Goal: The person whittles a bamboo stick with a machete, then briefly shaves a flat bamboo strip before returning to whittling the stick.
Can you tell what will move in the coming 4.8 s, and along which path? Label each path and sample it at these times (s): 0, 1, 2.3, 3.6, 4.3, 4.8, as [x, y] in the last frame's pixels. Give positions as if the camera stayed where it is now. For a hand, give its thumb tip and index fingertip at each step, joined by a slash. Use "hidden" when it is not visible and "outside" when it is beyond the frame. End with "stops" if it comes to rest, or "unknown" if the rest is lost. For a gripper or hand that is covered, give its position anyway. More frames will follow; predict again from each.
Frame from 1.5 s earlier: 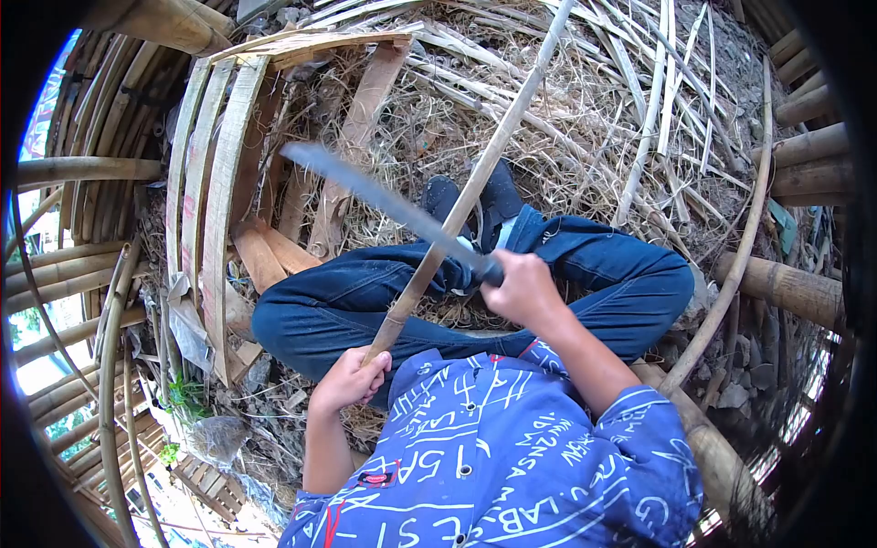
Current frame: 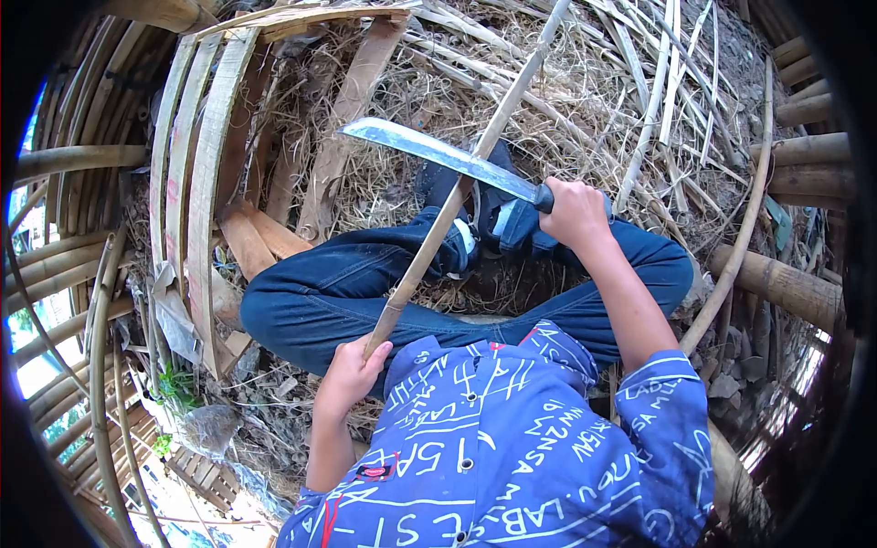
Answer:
machete: [459, 162] [503, 88] [450, 143] [448, 184] [465, 155] [483, 111]
long flat bamboo strip: [469, 175] [475, 168] [481, 166] [487, 168] [491, 173] [484, 167]
left hand: [386, 341]/[380, 352] [386, 349]/[378, 355] [403, 341]/[401, 357] [421, 328]/[414, 339] [420, 336]/[413, 344] [416, 335]/[409, 342]
right hand: [543, 205]/[551, 194] [577, 151]/[580, 134] [532, 214]/[531, 204] [534, 221]/[541, 207] [553, 198]/[557, 187] [561, 168]/[563, 157]

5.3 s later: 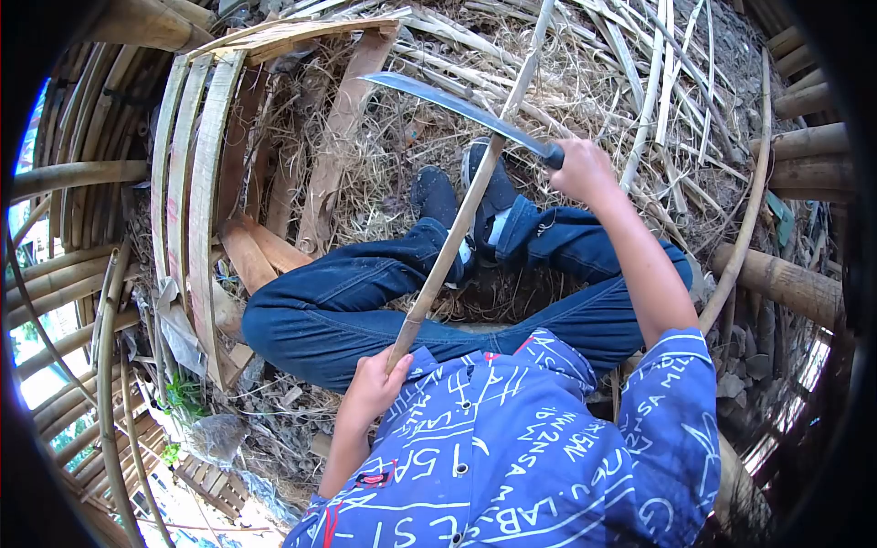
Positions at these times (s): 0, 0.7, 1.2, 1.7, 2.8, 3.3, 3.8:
machete: [473, 112] [490, 86] [507, 65] [506, 135] [532, 165] [491, 167] [449, 158]
long flat bamboo strip: [480, 182] [484, 175] [485, 171] [470, 165] [455, 206] [467, 182] [462, 169]
left hand: [410, 353]/[404, 359] [406, 357]/[402, 359] [404, 359]/[401, 359] [379, 374]/[353, 337] outside [387, 337]/[373, 323] [380, 304]/[374, 300]
right hand: [557, 164]/[557, 153] [565, 135]/[566, 126] [582, 121]/[585, 114] [545, 199]/[549, 194] [554, 240]/[559, 243] [519, 256]/[530, 264] [461, 278]/[475, 277]

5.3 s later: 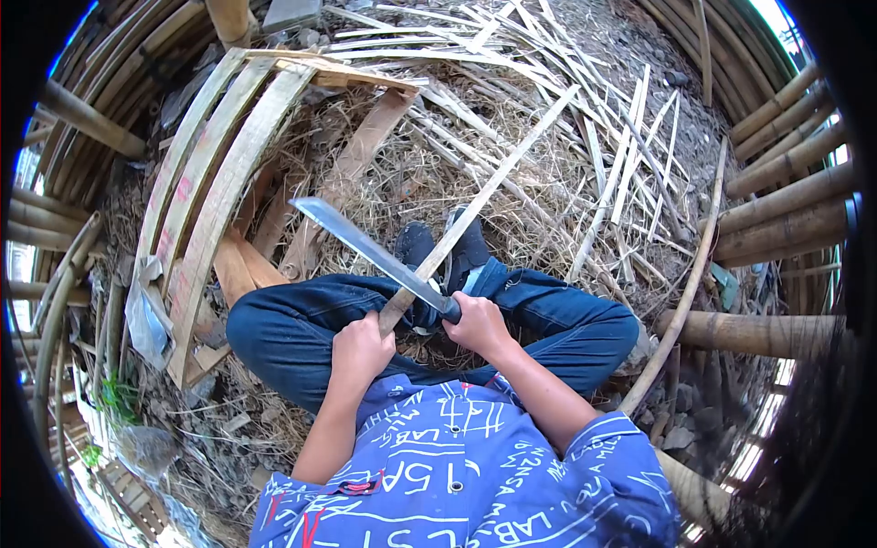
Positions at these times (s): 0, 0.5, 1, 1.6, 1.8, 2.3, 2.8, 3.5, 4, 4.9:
machete: [384, 260] [398, 236] [403, 224] [401, 231] [401, 230] [402, 232] [423, 221] [380, 264] [445, 213] [446, 210]
right hand: [446, 314]/[456, 304] [460, 283]/[470, 276] [463, 277]/[472, 267] [469, 271]/[475, 263] [470, 269]/[476, 262] [471, 269]/[478, 262] [489, 265]/[495, 254] [452, 311]/[458, 300] [505, 257]/[511, 248] [509, 255]/[512, 246]

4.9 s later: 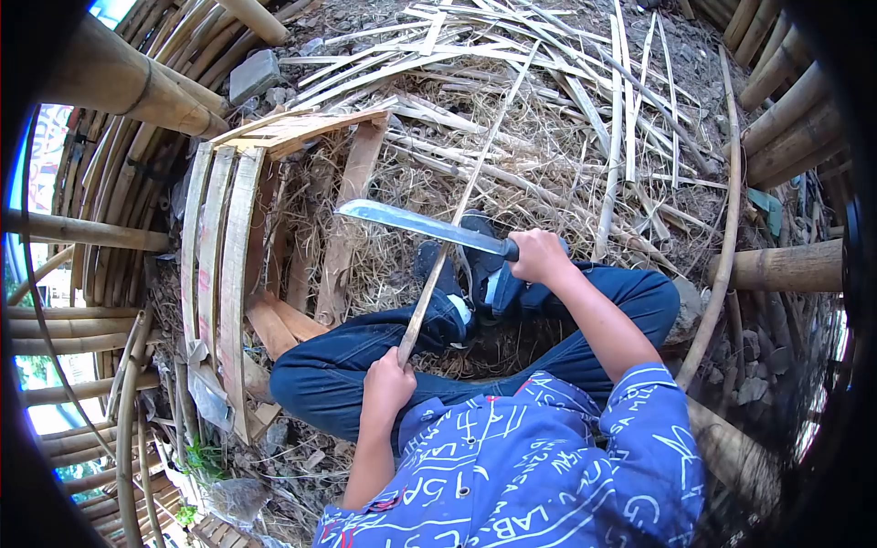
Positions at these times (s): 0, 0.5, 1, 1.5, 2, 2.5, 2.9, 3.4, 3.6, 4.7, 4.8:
machete: [438, 230] [457, 204] [490, 190] [431, 255] [484, 150] [492, 137] [502, 127] [502, 129] [499, 138] [481, 195] [467, 212]
long flat bamboo strip: [466, 199] [471, 193] [467, 205] [448, 225] [447, 217] [457, 209] [448, 226] [447, 233] [451, 238] [441, 255] [439, 259]
left hand: [406, 361]/[401, 360] [409, 362]/[401, 359] [415, 360]/[400, 356] [409, 364]/[397, 357] [406, 366]/[400, 360] [406, 370]/[400, 368] [394, 385]/[388, 389] [391, 393]/[383, 398] [393, 396]/[385, 399] [401, 387]/[388, 391] [402, 388]/[388, 391]
right hand: [515, 256]/[516, 245] [525, 236]/[525, 222] [516, 261]/[523, 262] [498, 283]/[507, 276] [531, 200]/[536, 197] [534, 182]/[542, 181] [550, 167]/[558, 163] [551, 171]/[555, 166] [554, 179]/[558, 176] [511, 272]/[516, 273] [498, 297]/[501, 294]

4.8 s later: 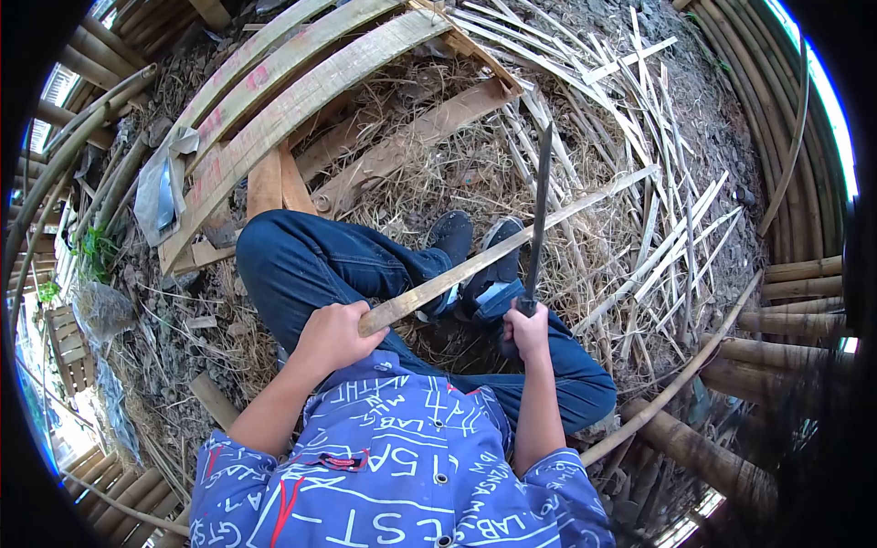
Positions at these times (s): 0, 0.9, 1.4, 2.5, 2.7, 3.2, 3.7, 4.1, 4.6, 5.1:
machete: [539, 226] [497, 249] [414, 259] [451, 251] [451, 252] [455, 254] [455, 256] [441, 263] [457, 258] [446, 264]
long flat bamboo strip: [507, 247] [493, 262] [517, 254] [518, 253] [519, 252] [517, 254] [520, 254] [522, 253] [522, 255] [510, 255]
left hand: [386, 329]/[365, 321] [376, 330]/[376, 313] [389, 337]/[384, 319] stops
right hand: [506, 308]/[511, 307] [486, 315]/[490, 319] [450, 331]/[467, 327] [492, 311]/[506, 312] [495, 311]/[507, 312] [500, 311]/[514, 310] [506, 313]/[520, 309] [497, 319]/[510, 314] [510, 315]/[522, 312] [505, 317]/[516, 314]

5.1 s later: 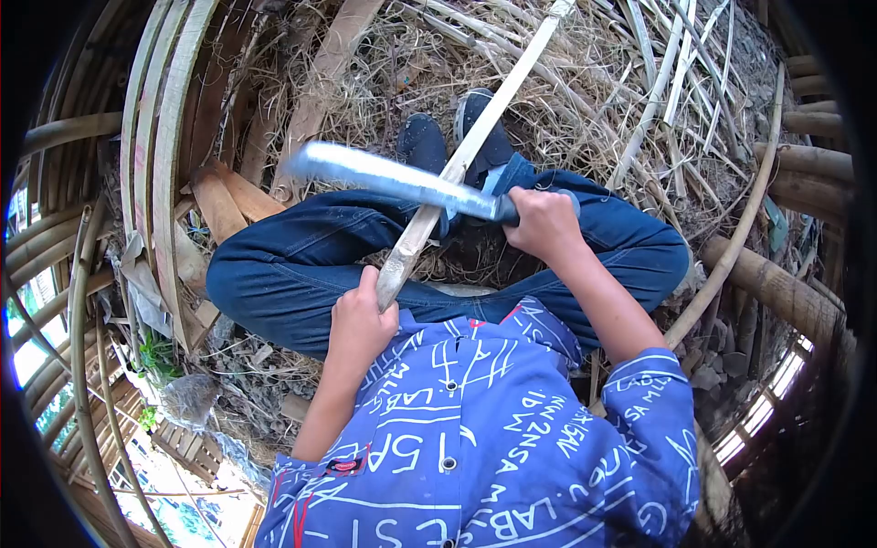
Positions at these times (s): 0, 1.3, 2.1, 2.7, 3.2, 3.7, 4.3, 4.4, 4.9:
machete: [411, 185] [459, 131] [503, 74] [481, 90] [507, 76] [536, 57] [542, 59] [522, 66] [344, 239]
left hand: [388, 298]/[376, 283] [383, 302]/[373, 289] [384, 308]/[373, 294] [379, 321]/[367, 309] [370, 335]/[361, 323] [360, 346]/[348, 328] [351, 351]/[340, 336] [356, 345]/[344, 330] [359, 315]/[352, 299]
right hand: [511, 210]/[521, 201] [546, 170]/[555, 160] [568, 131]/[577, 125] [568, 139]/[576, 130] [584, 123]/[592, 116] [600, 105]/[609, 101] [595, 122]/[605, 120] [577, 138]/[586, 134] [446, 276]/[456, 264]

